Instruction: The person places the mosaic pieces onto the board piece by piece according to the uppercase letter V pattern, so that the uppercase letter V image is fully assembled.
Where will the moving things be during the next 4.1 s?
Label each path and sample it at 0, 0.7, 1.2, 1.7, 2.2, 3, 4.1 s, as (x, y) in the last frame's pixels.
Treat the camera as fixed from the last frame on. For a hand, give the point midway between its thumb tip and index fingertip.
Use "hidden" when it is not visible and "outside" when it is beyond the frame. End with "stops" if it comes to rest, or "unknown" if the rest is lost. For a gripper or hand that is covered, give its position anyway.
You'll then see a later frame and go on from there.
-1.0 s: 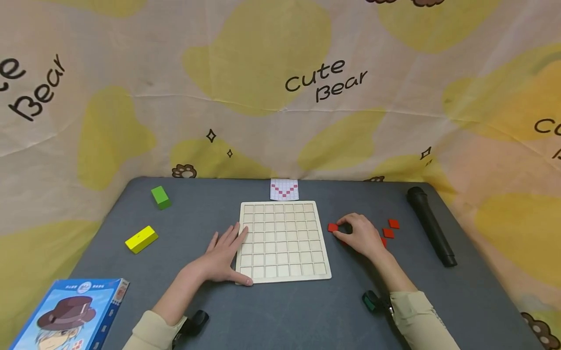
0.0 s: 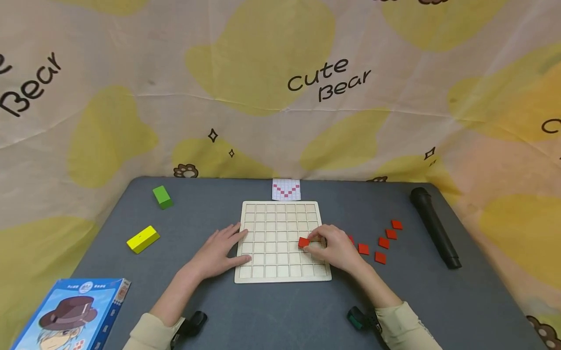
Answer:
red square mosaic tile: (303, 243) (285, 256) stops
red square mosaic tile: (351, 239) (351, 239) (351, 239) (350, 239) (349, 240) (344, 238) (280, 243)
right hand: (304, 246) (285, 259) (283, 261) (310, 245) (345, 240) (340, 239) (277, 244)

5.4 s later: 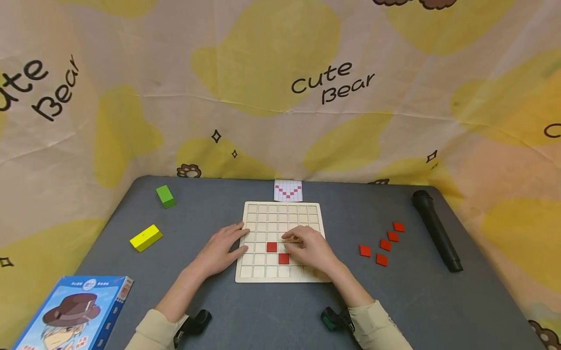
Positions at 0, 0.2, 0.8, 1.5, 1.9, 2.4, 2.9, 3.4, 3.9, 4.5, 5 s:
red square mosaic tile: (365, 251) (365, 251) (365, 251) (364, 250) (365, 249) (361, 248) (336, 241) (311, 238) (283, 236) (264, 236) (261, 236)
right hand: (280, 243) (282, 245) (296, 243) (360, 249) (363, 251) (358, 250) (332, 243) (306, 239) (278, 238) (259, 237) (257, 236)

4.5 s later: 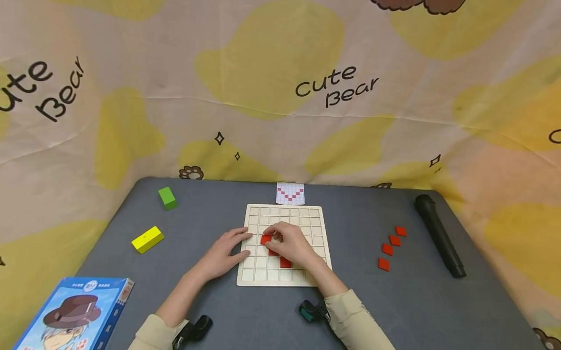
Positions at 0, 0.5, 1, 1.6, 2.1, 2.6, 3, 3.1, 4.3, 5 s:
red square mosaic tile: (387, 250) (387, 250) (387, 250) (387, 250) (387, 250) (388, 249) (388, 248) (389, 248) (354, 239) (316, 233)
right hand: (261, 240) (259, 239) (269, 238) (312, 235) (343, 240) (374, 245) (385, 249) (386, 250) (352, 241) (313, 234)

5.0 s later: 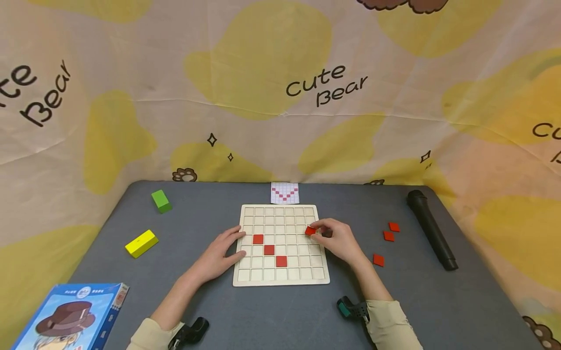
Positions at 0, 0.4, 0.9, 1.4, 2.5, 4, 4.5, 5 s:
red square mosaic tile: (310, 231) (286, 230) (259, 231) (249, 229) stops
right hand: (308, 233) (283, 232) (256, 232) (246, 229) (275, 227) (384, 234) (379, 235) (376, 235)

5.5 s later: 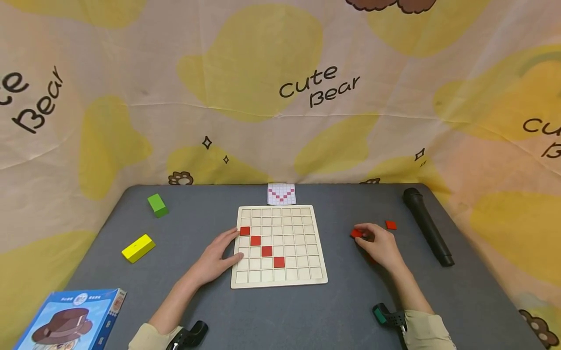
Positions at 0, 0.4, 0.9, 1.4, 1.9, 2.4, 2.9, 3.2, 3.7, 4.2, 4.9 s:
red square mosaic tile: (356, 233) (337, 235) (317, 237) (298, 244) (291, 249) stops
right hand: (354, 234) (334, 235) (313, 238) (294, 245) (286, 249) (289, 247) (293, 248) (305, 245) (347, 250) (370, 259) (362, 253)

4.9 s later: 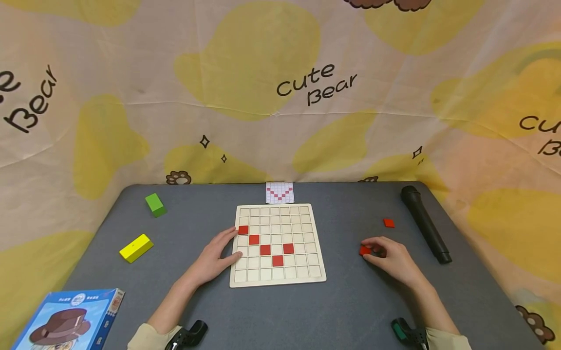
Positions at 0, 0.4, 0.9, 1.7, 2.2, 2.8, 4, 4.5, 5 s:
red square mosaic tile: (366, 250) (349, 245) (328, 240) (301, 236) stops
red square mosaic tile: (389, 223) (389, 223) (389, 223) (389, 223) (389, 223) (389, 223) (378, 222) (373, 221) (357, 222)
right hand: (360, 252) (344, 246) (322, 242) (296, 237) (294, 236) (332, 221) (378, 222) (373, 222) (357, 222)

